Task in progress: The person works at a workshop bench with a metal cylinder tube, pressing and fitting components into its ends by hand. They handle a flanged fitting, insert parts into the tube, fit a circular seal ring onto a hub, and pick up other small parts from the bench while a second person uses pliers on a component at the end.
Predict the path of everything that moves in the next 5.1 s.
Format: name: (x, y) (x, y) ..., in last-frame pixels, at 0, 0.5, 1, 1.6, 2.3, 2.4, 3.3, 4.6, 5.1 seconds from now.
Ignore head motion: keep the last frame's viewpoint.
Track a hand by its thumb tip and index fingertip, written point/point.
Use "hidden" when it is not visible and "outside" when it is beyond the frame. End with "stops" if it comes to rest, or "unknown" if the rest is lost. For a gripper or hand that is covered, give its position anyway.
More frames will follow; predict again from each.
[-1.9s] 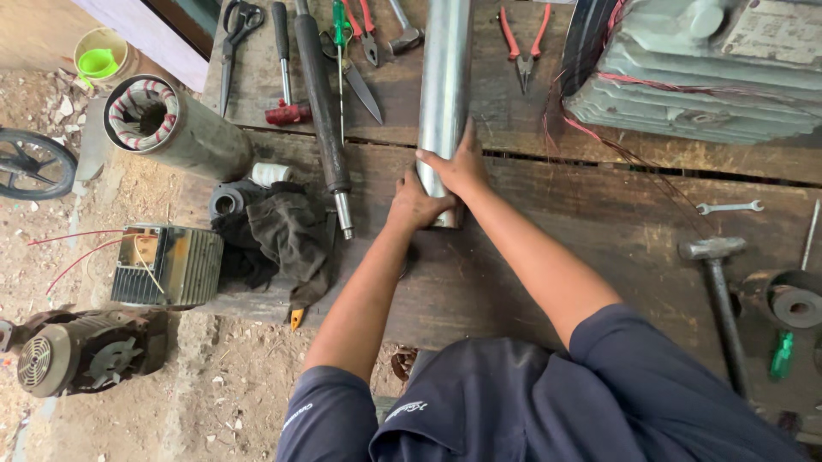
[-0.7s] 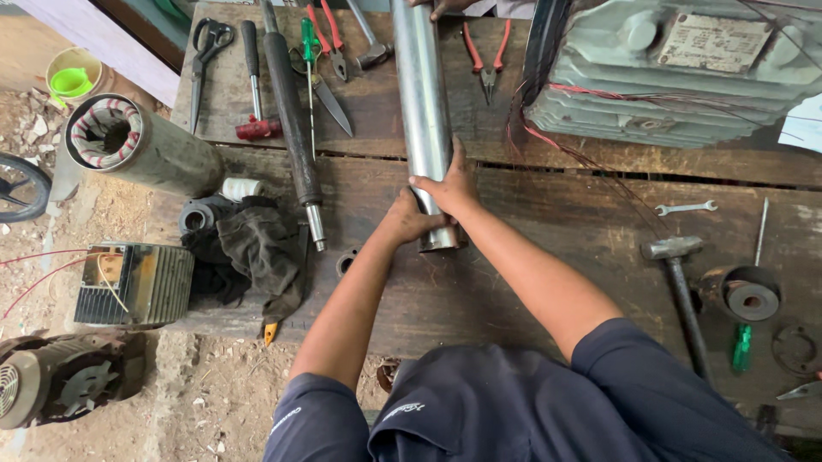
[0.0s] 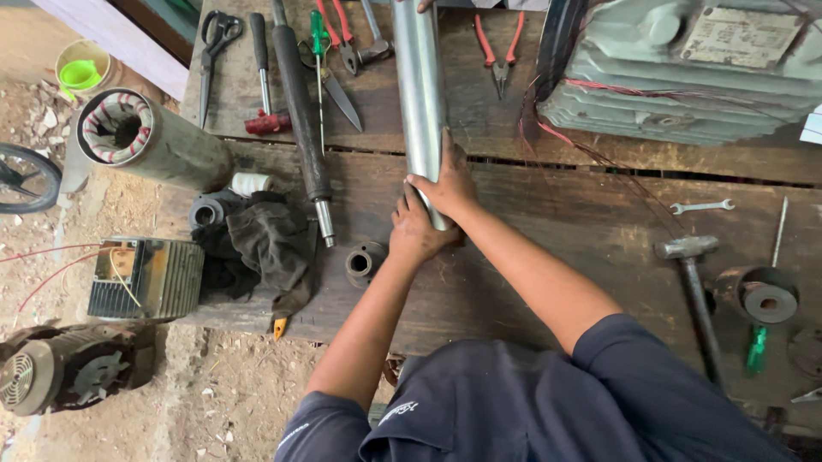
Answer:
shiny steel tube: (421, 110) (407, 119) (418, 120) (460, 116) (454, 125) (455, 123) (456, 116) (463, 108) (464, 110)
left hand: (461, 234)/(402, 181) (439, 240)/(383, 184) (455, 235)/(397, 185) (496, 232)/(474, 185) (487, 234)/(463, 191) (486, 232)/(463, 189) (491, 192)/(460, 160) (494, 187)/(462, 154) (496, 187)/(464, 154)
right hand: (409, 180)/(448, 127) (396, 184)/(429, 133) (415, 180)/(445, 133) (475, 174)/(493, 144) (463, 178)/(485, 145) (465, 176)/(485, 144) (473, 167)/(486, 137) (472, 161)/(489, 132) (474, 161)/(491, 132)

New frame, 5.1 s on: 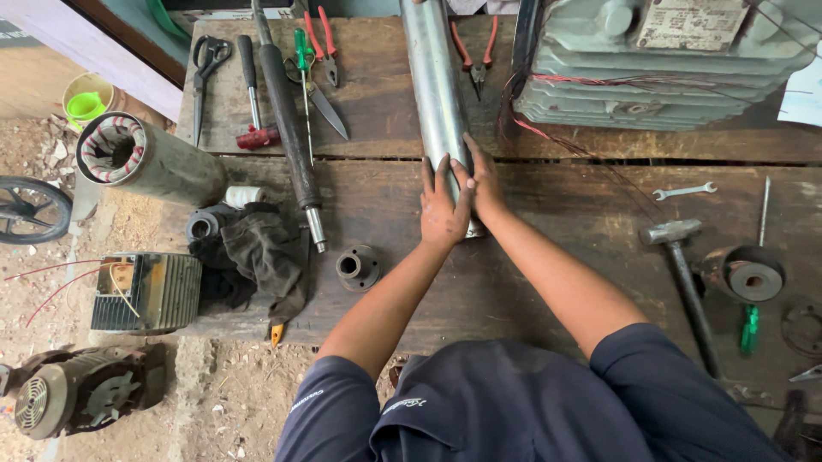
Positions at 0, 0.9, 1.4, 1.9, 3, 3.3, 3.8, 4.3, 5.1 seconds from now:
left hand: (473, 185)/(441, 155) (477, 184)/(445, 154) (477, 187)/(444, 157) (475, 186)/(446, 157) (475, 188)/(445, 158) (472, 179)/(443, 150) (471, 178)/(442, 149) (471, 178)/(441, 148) (444, 186)/(415, 169)
right hand: (452, 162)/(467, 132) (455, 161)/(471, 133) (457, 163)/(472, 135) (459, 163)/(472, 137) (458, 165)/(472, 139) (455, 156)/(470, 131) (454, 156)/(470, 131) (453, 156)/(469, 130) (427, 184)/(462, 141)

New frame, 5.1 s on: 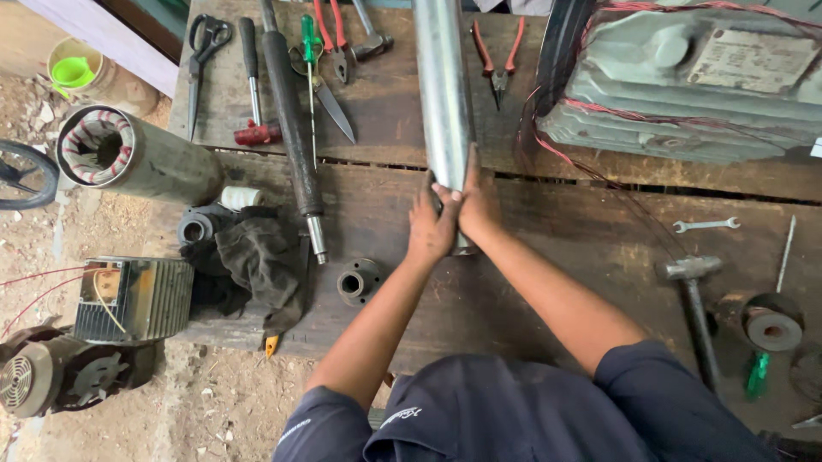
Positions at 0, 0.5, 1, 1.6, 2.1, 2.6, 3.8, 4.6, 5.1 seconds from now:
shiny steel tube: (444, 115) (409, 126) (413, 124) (456, 143) (447, 133) (431, 136) (425, 134) (442, 175) (443, 178)
left hand: (455, 196)/(425, 173) (426, 173)/(386, 154) (435, 166)/(388, 161) (484, 205)/(449, 196) (461, 191)/(417, 152) (465, 188)/(403, 159) (456, 185)/(397, 156) (472, 230)/(412, 190) (339, 155)/(318, 127)
right hand: (436, 191)/(476, 147) (416, 211)/(432, 169) (417, 213)/(449, 167) (460, 251)/(494, 198) (448, 255)/(471, 211) (436, 247)/(469, 197) (426, 246)/(460, 195) (444, 283)/(478, 235) (446, 281)/(478, 230)

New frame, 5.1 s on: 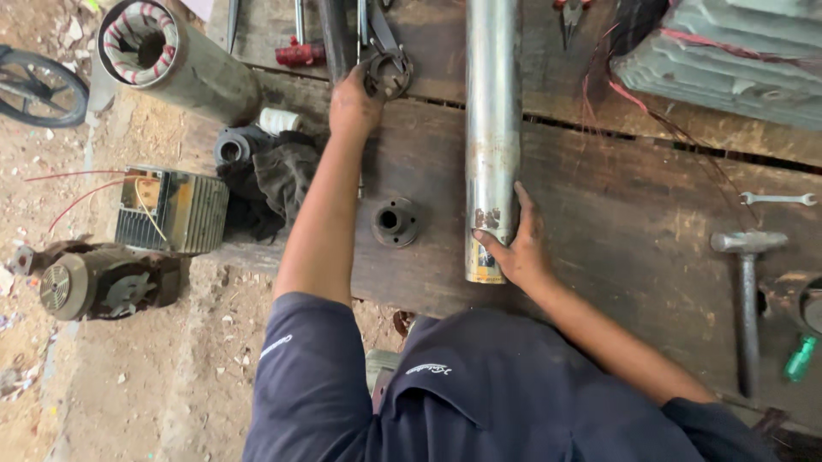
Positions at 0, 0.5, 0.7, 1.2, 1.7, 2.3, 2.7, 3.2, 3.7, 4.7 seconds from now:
shiny steel tube: (493, 122) (502, 116) (510, 110) (554, 48) (554, 48) outside (486, 28) (480, 44) (474, 54) (483, 9)
dark metal ring clamp: (388, 73) (384, 70) (407, 112) (595, 288) outside outside outside stops
left hand: (380, 88)/(362, 54) (373, 60)/(366, 57) (395, 117)/(392, 115) (576, 294)/(583, 292) (703, 290)/(763, 245) (446, 135)/(407, 75) (470, 144)/(436, 81) (501, 159)/(469, 89) (504, 164)/(477, 93) (470, 151)/(443, 100)
right hand: (479, 234)/(522, 184) (489, 228)/(532, 180) (497, 219)/(541, 166) (601, 304)/(616, 278) outside outside (655, 309)/(669, 304) (491, 232)/(501, 215) (492, 200)/(509, 176) (463, 201)/(477, 180)

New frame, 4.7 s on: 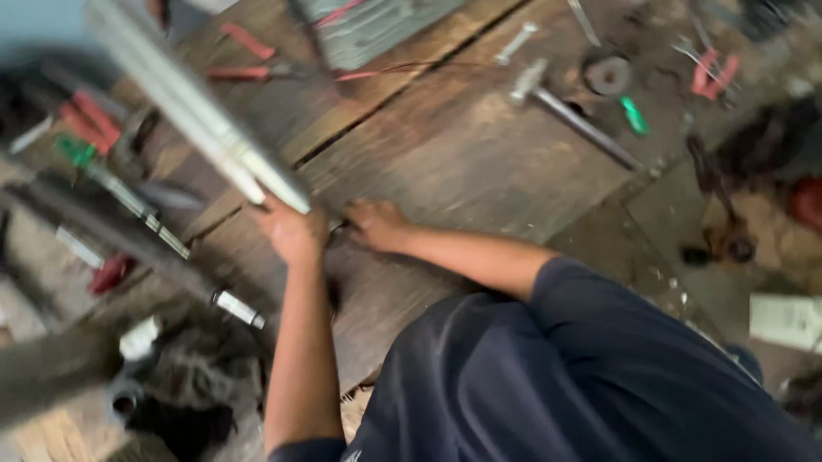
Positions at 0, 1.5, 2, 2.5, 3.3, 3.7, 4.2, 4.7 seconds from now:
shiny steel tube: (199, 109) (195, 113) (176, 119) (168, 123) (194, 137) (206, 135) (213, 132) (222, 141)
red-handled pliers: (713, 76) hidden (220, 36) (177, 17) hidden hidden hidden hidden
left hand: (312, 199)/(254, 187) (310, 199)/(239, 186) (323, 182)/(249, 171) (325, 186)/(250, 175) (322, 191)/(247, 178) (331, 183)/(257, 163) (331, 181)/(262, 153) (337, 186)/(267, 155)
right hand: (347, 234)/(341, 211) (678, 15)/(687, 5) (203, 40)/(199, 25) (169, 19)/(176, 20) (331, 203)/(319, 179) (342, 217)/(331, 173) (352, 215)/(355, 196) (357, 211)/(354, 196)

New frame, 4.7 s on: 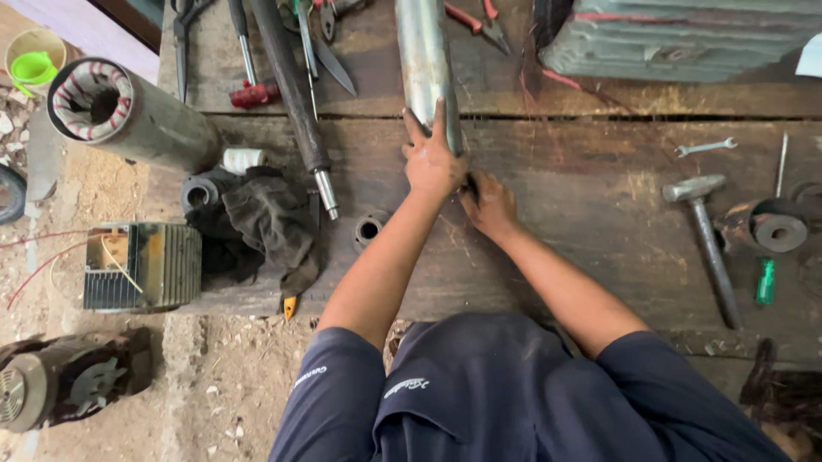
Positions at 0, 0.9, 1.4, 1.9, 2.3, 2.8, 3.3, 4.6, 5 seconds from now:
shiny steel tube: (425, 62) (424, 53) (425, 63) (423, 60) (425, 67) (425, 70) (423, 55) (377, 60) (430, 77)
dark flanged hub: hidden hidden hidden outside (490, 190) (568, 253) (623, 259) (821, 284) (821, 284)
left hand: (467, 160)/(438, 97) (470, 159)/(440, 96) (470, 164)/(444, 102) (473, 167)/(446, 106) (468, 157)/(441, 107) (460, 159)/(433, 96) (447, 160)/(420, 99) (396, 167)/(340, 136) (458, 180)/(434, 124)

